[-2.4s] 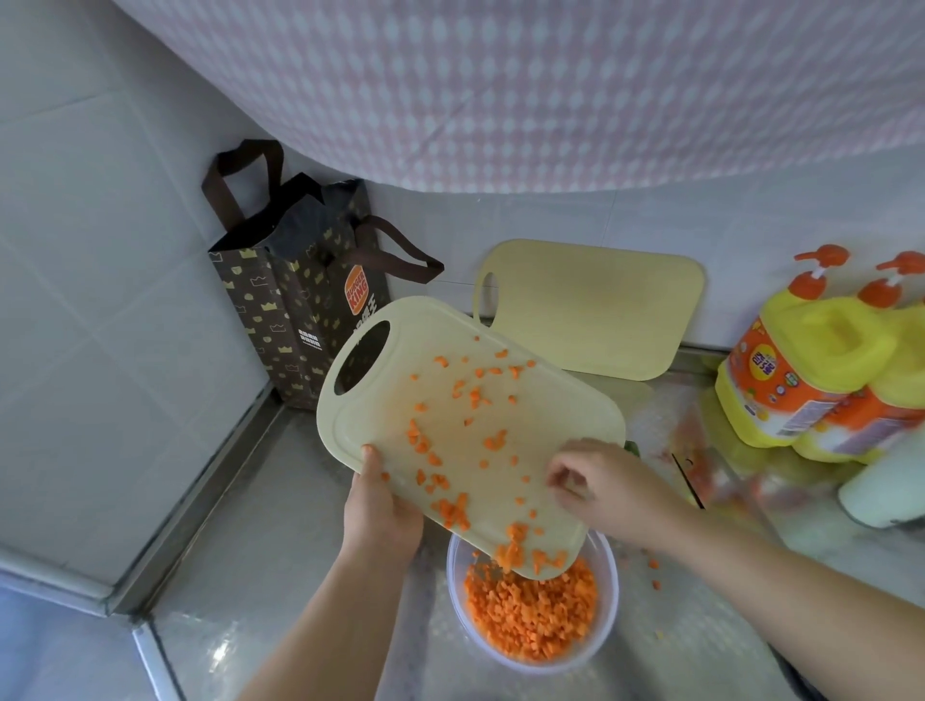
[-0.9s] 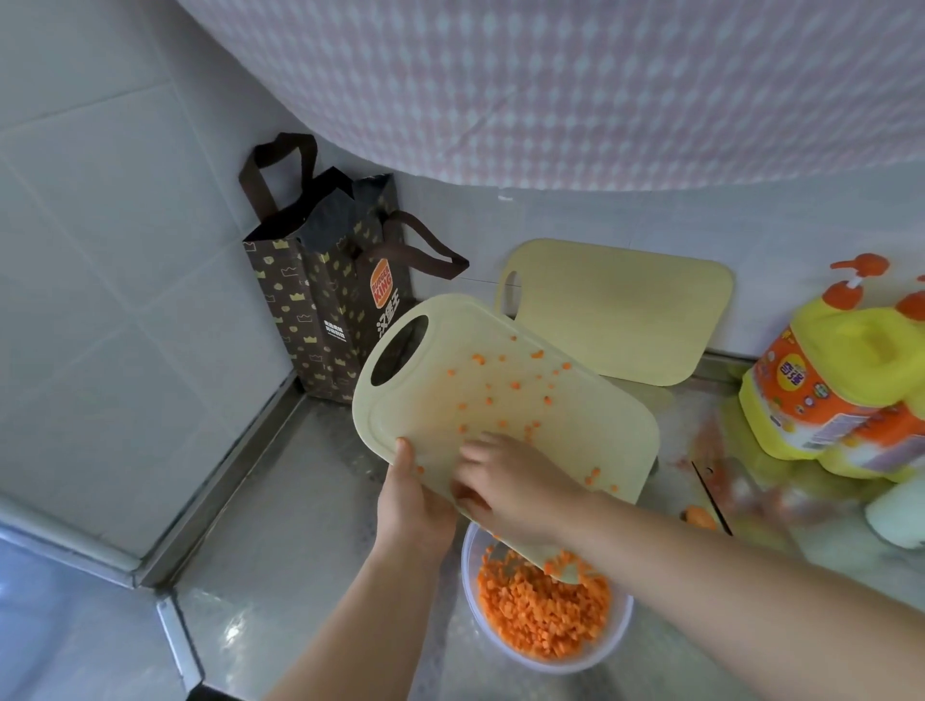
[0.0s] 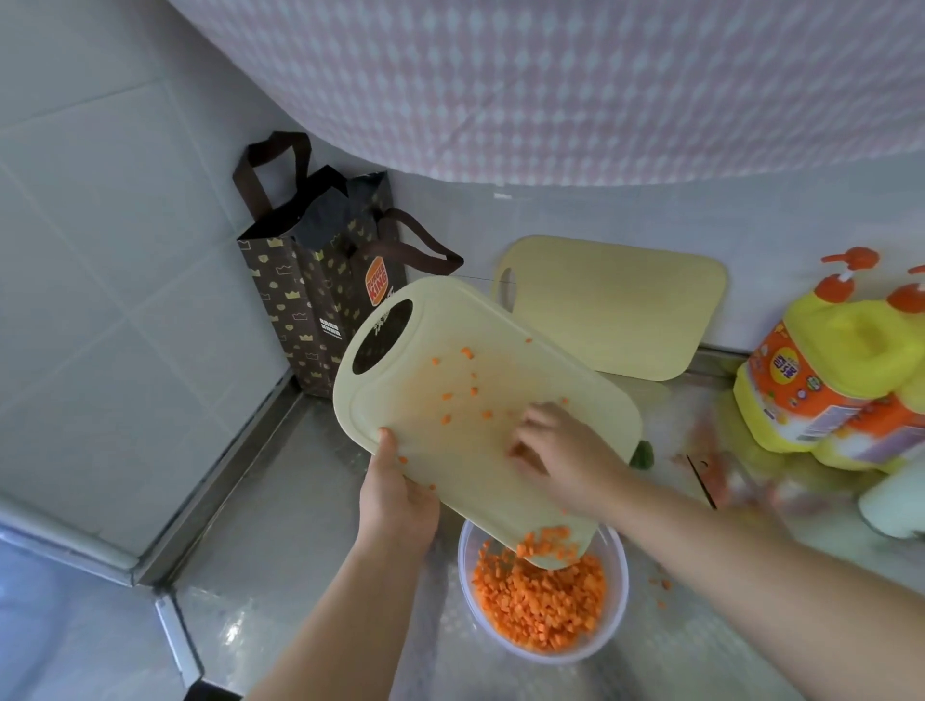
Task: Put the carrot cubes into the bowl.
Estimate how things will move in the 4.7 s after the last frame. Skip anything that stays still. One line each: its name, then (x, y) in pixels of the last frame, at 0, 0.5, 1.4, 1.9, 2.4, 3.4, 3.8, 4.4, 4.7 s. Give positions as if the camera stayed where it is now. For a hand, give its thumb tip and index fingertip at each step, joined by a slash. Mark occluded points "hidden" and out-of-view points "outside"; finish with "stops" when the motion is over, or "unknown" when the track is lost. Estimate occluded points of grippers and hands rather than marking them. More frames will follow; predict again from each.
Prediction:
pale cream cutting board with grooved rim: (486, 415) (481, 417) (476, 426) (420, 453) (347, 510) (363, 496) stops
clear plastic bowl of diced carrots: (542, 590) (542, 590) (542, 590) (542, 590) (542, 590) (564, 599) (564, 597) (547, 585) (538, 588)
green translucent clip lid: (640, 455) (640, 455) (640, 455) (640, 455) (640, 455) (640, 455) (571, 447) (581, 426) (596, 435)
small bunch of carrot scraps: (462, 387) (455, 389) (443, 397) (381, 427) (310, 510) (340, 494) stops
left hand: (391, 426)/(414, 417) (385, 435)/(408, 424) (382, 448)/(402, 435) (332, 485)/(346, 482) (293, 581)/(295, 573) (384, 540)/(411, 550) (489, 529)/(492, 525) (479, 533)/(484, 529) (484, 470)/(451, 434)
right hand: (510, 454)/(511, 449) (565, 452)/(555, 431) (567, 512)/(550, 501) (543, 488)/(550, 454) (460, 471)/(458, 485) (530, 491)/(516, 487) (577, 503)/(571, 480) (606, 444)/(606, 452) (604, 413)/(608, 424)

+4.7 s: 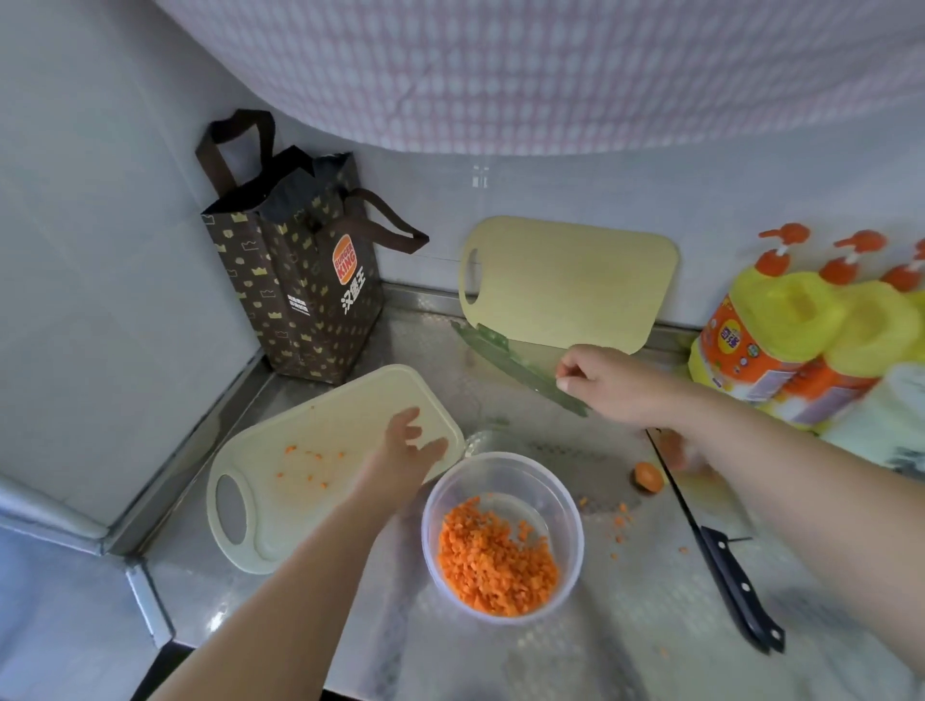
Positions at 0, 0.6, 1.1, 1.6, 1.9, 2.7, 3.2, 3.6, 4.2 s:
green translucent clip lid: (520, 367) (504, 445) (505, 538) stops
left hand: (446, 434)/(416, 403) (433, 397)/(439, 411) (439, 490)/(438, 483) (435, 502)/(413, 466) (427, 520)/(435, 450) (470, 561)/(473, 494) (428, 579)/(479, 510) (438, 578)/(490, 509) (468, 544)/(442, 479)
right hand: (556, 374)/(559, 385) (561, 403)/(561, 382) (562, 492)/(561, 485) (556, 498)/(550, 483) (524, 479)/(521, 432) (566, 501)/(505, 459) (584, 517)/(497, 485) (538, 656)/(493, 503) (524, 523)/(567, 490)

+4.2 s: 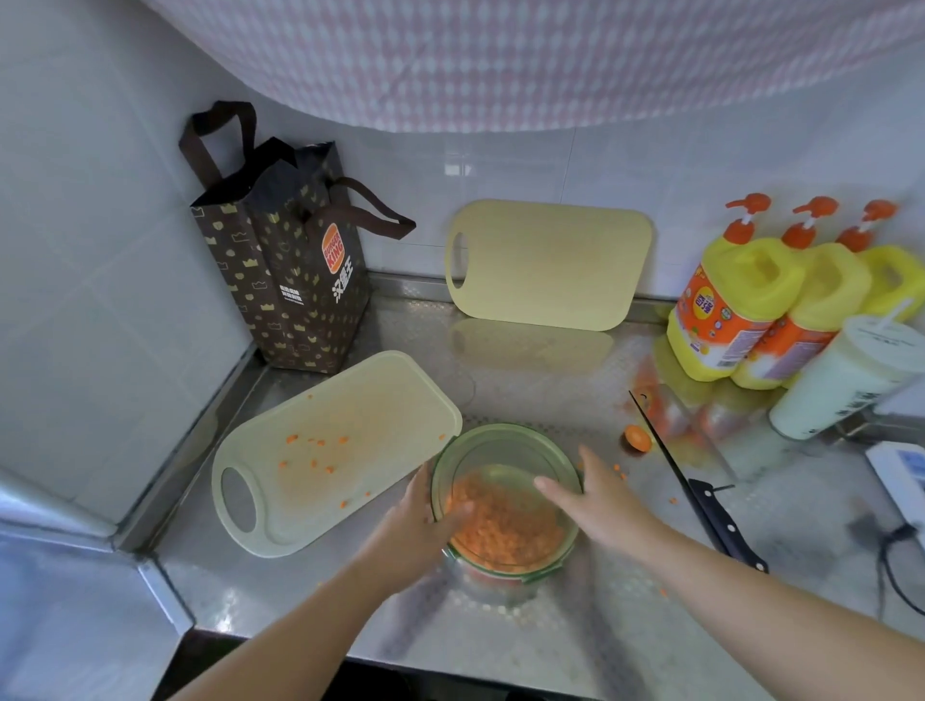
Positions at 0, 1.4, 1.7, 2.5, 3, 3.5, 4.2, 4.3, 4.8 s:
pale cream cutting board with grooved rim: (335, 451) (345, 437) (342, 440) (357, 466) stops
clear plastic bowl of diced carrots: (504, 513) (526, 374) stops
green translucent clip lid: (506, 497) (528, 359) stops
small bunch of carrot scraps: (315, 451) (315, 451) (315, 451) (372, 442) (409, 497) (415, 491) (419, 525) stops
left hand: (477, 508)/(447, 451) (304, 460)/(281, 432) (302, 490)/(273, 461) (393, 490)/(385, 444) (363, 432)/(358, 407) (415, 479)/(418, 444) (350, 541)/(339, 504) (347, 563)/(323, 517) (378, 588)/(340, 537)
right hand: (528, 484)/(564, 454) (458, 445)/(445, 417) (452, 456)/(440, 420) (492, 472)/(454, 447) (486, 466)/(453, 451) (488, 471)/(454, 452) (453, 484)/(442, 447) (431, 498)/(432, 448) (439, 519)/(424, 487)

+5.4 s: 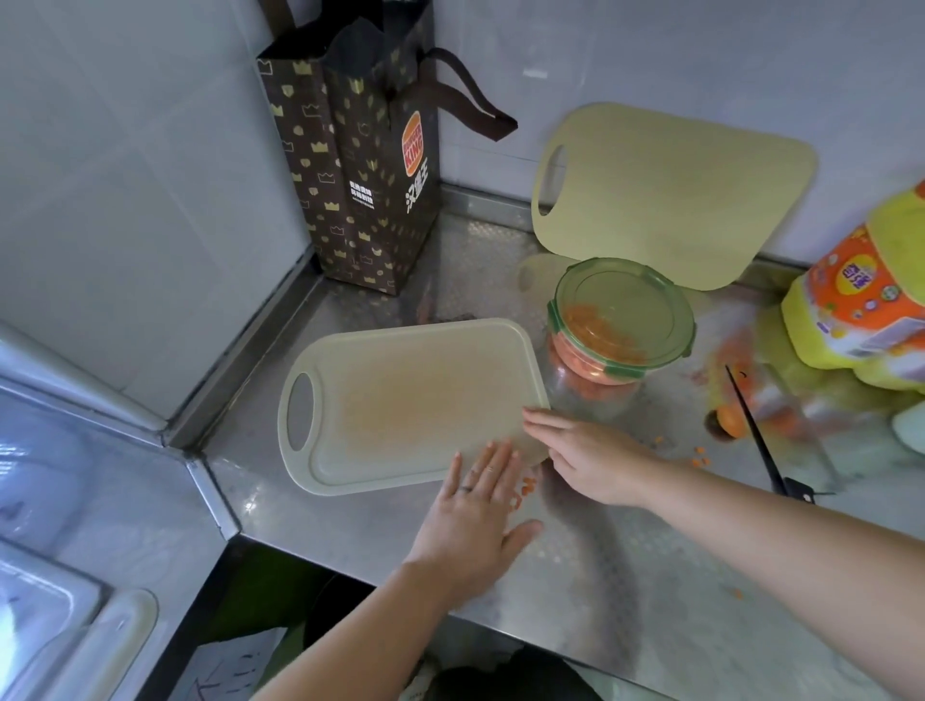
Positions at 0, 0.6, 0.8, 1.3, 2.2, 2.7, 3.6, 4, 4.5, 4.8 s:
round carrot end piece: (730, 419) (730, 419) (730, 419) (730, 419) (730, 419) (730, 419) (572, 545) (533, 523) (469, 561) (469, 561)
small bunch of carrot scraps: (526, 487) (521, 497) (522, 500) hidden hidden (617, 506) (544, 506) (512, 511) (470, 517) (479, 526)
left hand: (543, 518)/(518, 442) (481, 507)/(444, 472) (497, 509)/(466, 429) (574, 527)/(531, 480) (626, 501)/(631, 449) (574, 504)/(581, 467) (522, 511)/(540, 498) (440, 520)/(454, 511) (397, 522)/(413, 504) (406, 515)/(420, 499)
right hand: (545, 440)/(517, 409) (530, 485)/(503, 448) (552, 502)/(522, 478) (680, 430)/(682, 410) (629, 470)/(618, 435) (699, 476)/(693, 450) (607, 505)/(606, 470) (544, 499)/(538, 480) (476, 495)/(462, 473) (519, 454)/(496, 458)

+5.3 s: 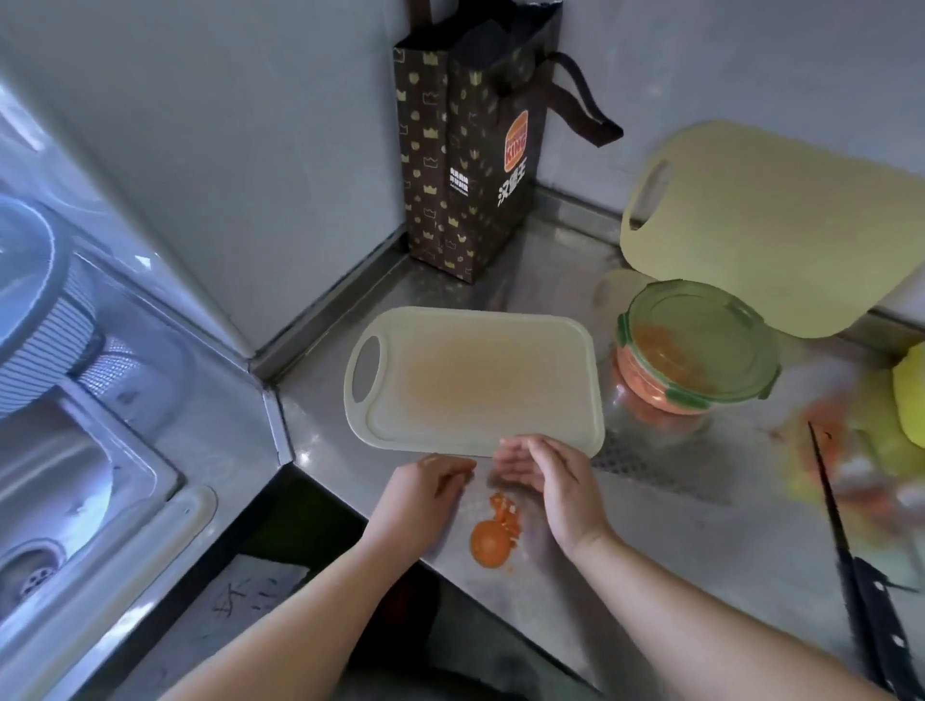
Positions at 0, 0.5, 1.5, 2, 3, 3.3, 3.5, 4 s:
round carrot end piece: (490, 543) (493, 541) (494, 558) (471, 583) (467, 602) (470, 600) (471, 605) (406, 610)
small bunch of carrot scraps: (506, 513) (497, 516) (511, 549) (460, 565) (455, 591) (462, 590) (467, 595) (402, 606)
left hand: (459, 467)/(470, 453) (416, 485)/(428, 462) (407, 583)/(415, 554) (411, 569)/(420, 546) (422, 588)/(429, 557) (425, 590)/(431, 555) (435, 598)/(435, 561) (379, 613)/(377, 577)
right hand: (530, 439)/(504, 450) (489, 476)/(459, 496) (513, 513)/(476, 510) (455, 530)/(424, 549) (452, 557)/(410, 581) (464, 555)/(420, 577) (457, 555)/(415, 578) (413, 514)/(392, 537)

